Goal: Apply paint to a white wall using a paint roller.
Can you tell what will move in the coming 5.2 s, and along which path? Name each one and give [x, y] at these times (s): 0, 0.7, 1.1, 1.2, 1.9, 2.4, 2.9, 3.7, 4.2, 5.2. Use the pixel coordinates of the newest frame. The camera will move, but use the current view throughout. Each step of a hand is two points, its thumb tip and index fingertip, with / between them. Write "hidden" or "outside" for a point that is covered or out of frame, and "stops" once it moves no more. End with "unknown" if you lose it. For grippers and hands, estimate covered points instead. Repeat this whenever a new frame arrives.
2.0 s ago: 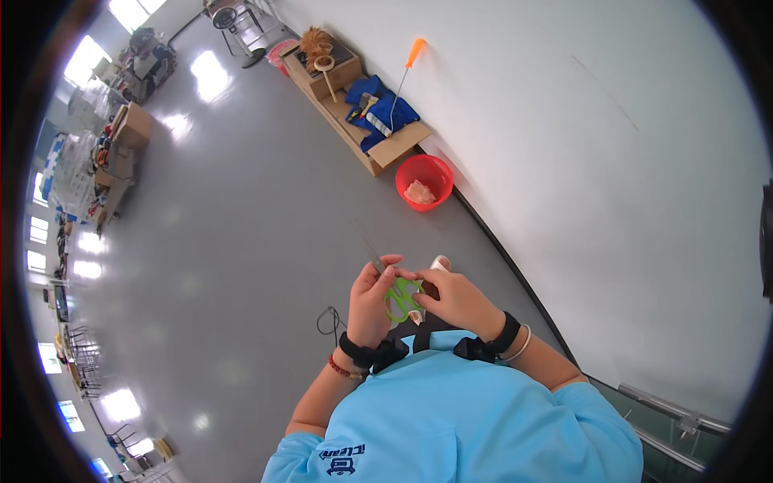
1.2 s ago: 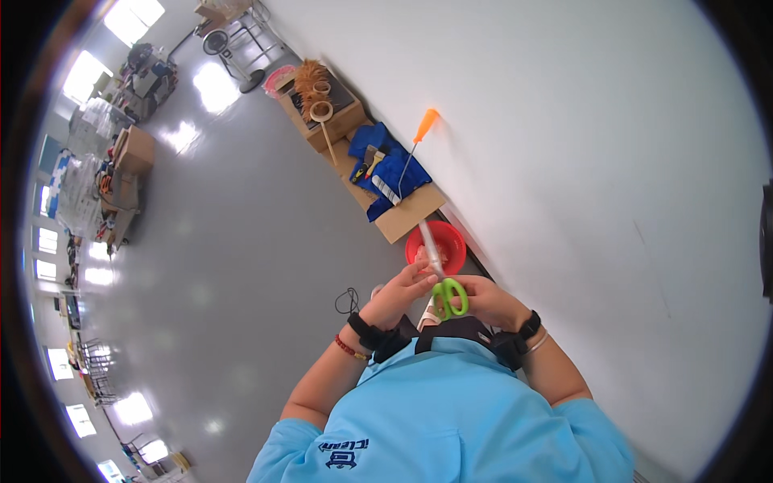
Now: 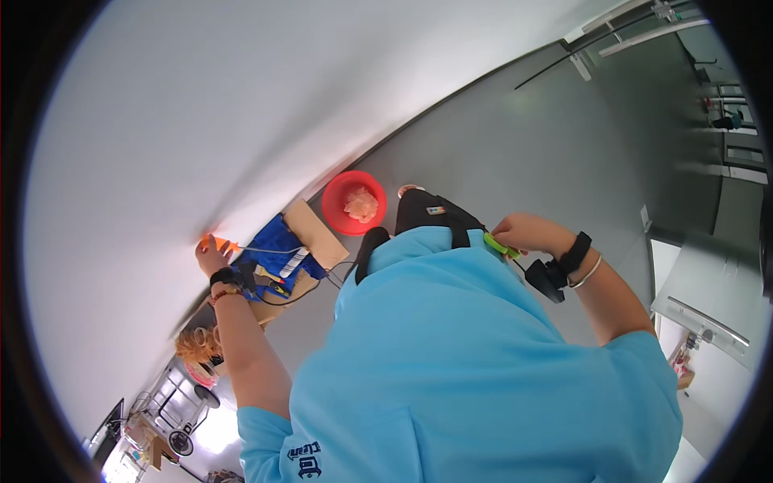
paint roller with orange handle: [254, 250] [278, 314] [442, 316] [523, 274] [671, 75] outside hidden hidden outside [514, 12]
left hand: [209, 234]/[204, 239] [264, 341]/[254, 339] [454, 389]/[440, 402] [559, 339]/[569, 343] [643, 244]/[655, 242] [619, 156]/[606, 132] [623, 43]/[609, 34] [594, 1]/[592, 14] [571, 36]/[570, 47] [553, 121]/[551, 124]
right hand: [501, 242]/[499, 248] [443, 213]/[436, 195] [477, 252]/[463, 257] [518, 247]/[498, 265] [699, 156]/[687, 158] [684, 86]/[668, 98] unknown

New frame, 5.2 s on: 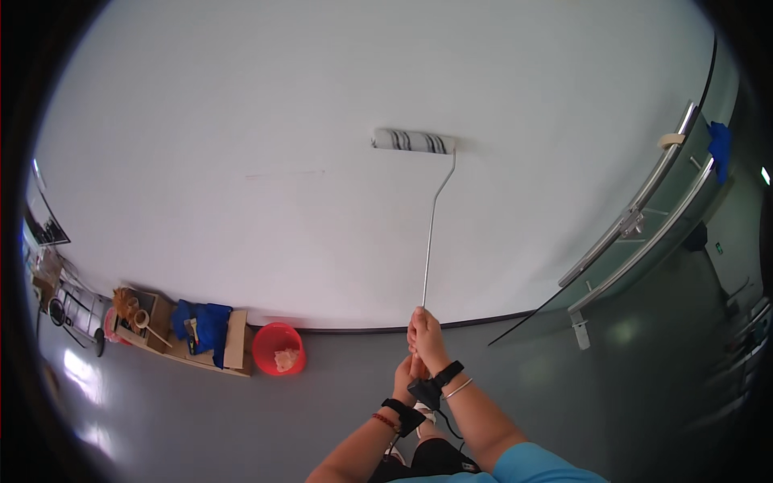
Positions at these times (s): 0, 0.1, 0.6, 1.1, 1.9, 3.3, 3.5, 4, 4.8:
paint roller with orange handle: [430, 245] [423, 251] [416, 267] [424, 192] [452, 85] [435, 230] [430, 248] [425, 280] [451, 252]
left hand: [415, 353]/[424, 361] [411, 358]/[421, 364] [407, 367]/[417, 372] [411, 313]/[421, 317] [427, 205]/[440, 229] [420, 338]/[430, 344] [417, 353]/[427, 356] [417, 378]/[427, 382] [449, 355]/[451, 355]
right hand: [417, 306]/[415, 328] [413, 314]/[411, 335] [411, 326]/[409, 344] [420, 263]/[416, 285] [440, 139]/[433, 167] [421, 295]/[419, 315] [419, 309]/[417, 330] [419, 335]/[416, 356] [457, 308]/[451, 331]

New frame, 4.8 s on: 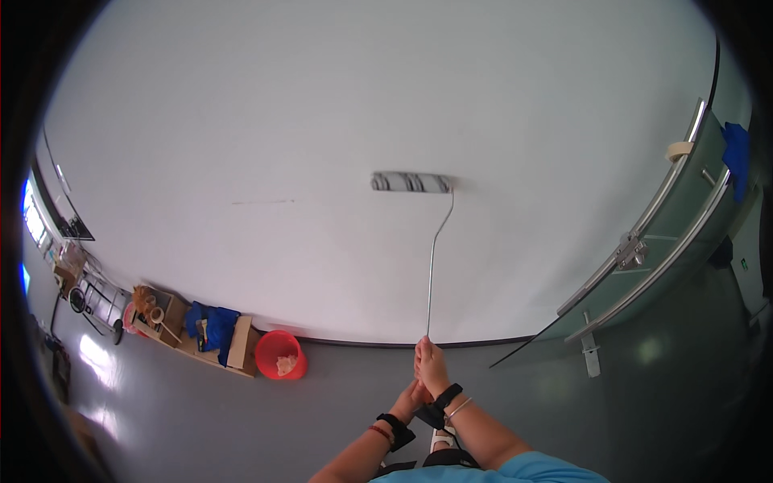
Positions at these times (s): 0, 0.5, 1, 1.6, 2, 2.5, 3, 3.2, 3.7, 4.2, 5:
paint roller with orange handle: [431, 278] [447, 188] [453, 99] [450, 111] [447, 195] [444, 267] [440, 294] [438, 302] [436, 284] [457, 176] [467, 104]
left hand: [422, 379]/[429, 379] [437, 315]/[448, 315] [439, 245]/[454, 248] [427, 249]/[444, 267] [430, 314]/[443, 323] [429, 367]/[439, 368] [425, 390]/[432, 393] [422, 394]/[431, 396] [420, 379]/[428, 380] [440, 296]/[452, 300] [445, 238]/[465, 252]
right hand: [426, 335]/[420, 357] [440, 259]/[436, 282] [443, 170]/[440, 205] [436, 179]/[433, 214] [432, 263]/[428, 288] [429, 326]/[425, 345] [425, 350]/[422, 366] [424, 355]/[422, 371] [424, 340]/[420, 355] [444, 242]/[442, 265] [456, 167]/[452, 200]

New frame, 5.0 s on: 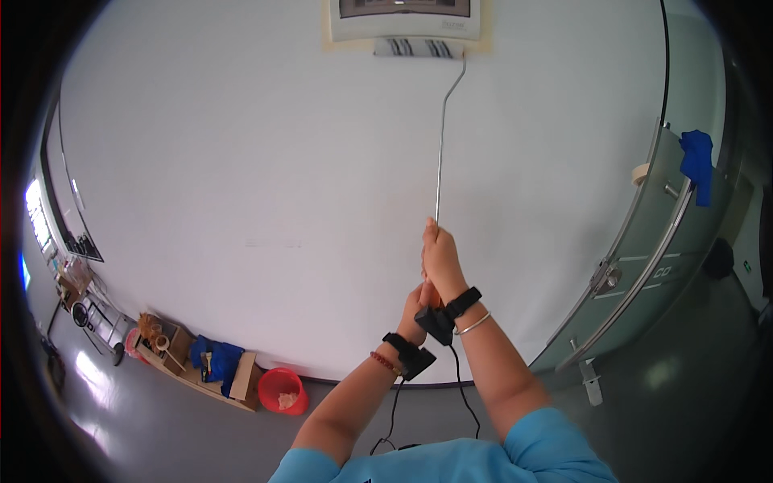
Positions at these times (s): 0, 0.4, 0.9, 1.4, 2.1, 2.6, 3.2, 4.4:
paint roller with orange handle: [440, 163] [444, 225] [438, 290] [433, 327] [457, 314] [473, 211] [478, 162] [466, 321]
left hand: [425, 277]/[445, 289] [427, 338]/[441, 343] [428, 391]/[437, 392] [420, 417]/[429, 422] [444, 404]/[453, 407] [464, 323]/[473, 322] [470, 276]/[481, 276] [453, 409]/[460, 414]
right hand: [431, 217]/[430, 245] [431, 286]/[428, 308] [428, 343]/[425, 362] [421, 375]/[418, 395] [453, 363]/[444, 381] [472, 269]/[464, 291] [474, 217]/[471, 247] [457, 370]/[450, 385]

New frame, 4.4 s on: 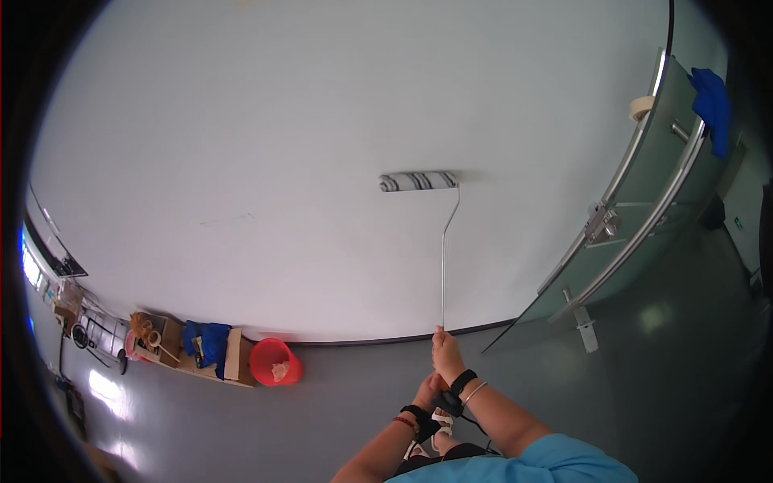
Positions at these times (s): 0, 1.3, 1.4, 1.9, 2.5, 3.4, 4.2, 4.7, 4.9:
paint roller with orange handle: [443, 272] [450, 275] [453, 276] [468, 282] [501, 158] [519, 107] [490, 254] [480, 285] [479, 286]
left hand: [438, 370]/[447, 374] [401, 381]/[413, 389] [391, 382]/[405, 391] [361, 405]/[374, 412] [351, 391]/[367, 399] [328, 394]/[346, 401] [327, 414]/[344, 423] stops
right hand: [437, 329]/[433, 344] [459, 380]/[459, 379] [460, 382]/[461, 381] [464, 373]/[468, 373] [497, 285]/[505, 288] [518, 245]/[525, 253] [485, 356]/[493, 355] [477, 376]/[486, 375] [475, 376]/[482, 375]

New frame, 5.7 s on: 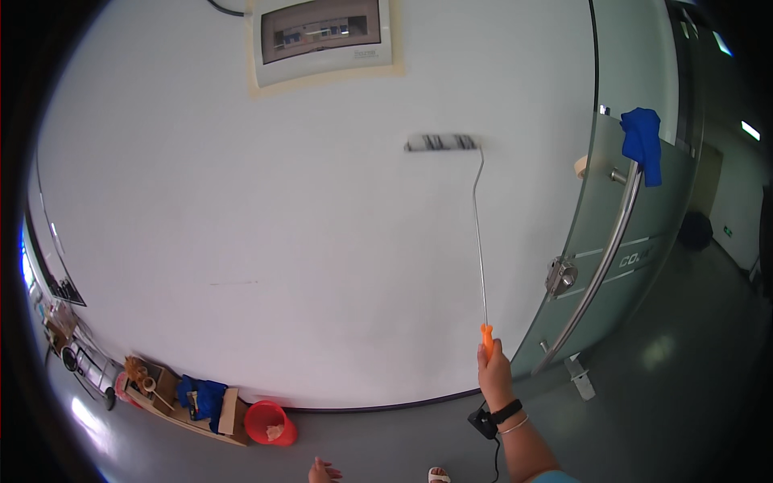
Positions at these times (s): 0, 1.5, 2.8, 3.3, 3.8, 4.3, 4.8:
paint roller with orange handle: [479, 245] [480, 173] [468, 22] outside outside [456, 60] [465, 55]
left hand: [317, 457]/[330, 464] [322, 444]/[337, 453] [309, 456]/[325, 463] [306, 466]/[323, 472] [308, 467]/[325, 472] [309, 464]/[323, 471] [311, 471]/[326, 479]
right hand: [479, 346]/[487, 349] [483, 284]/[490, 289] [482, 109]/[491, 123] [464, 26]/[472, 43] [451, 56]/[461, 67] [455, 155]/[466, 164] [468, 150]/[476, 159]

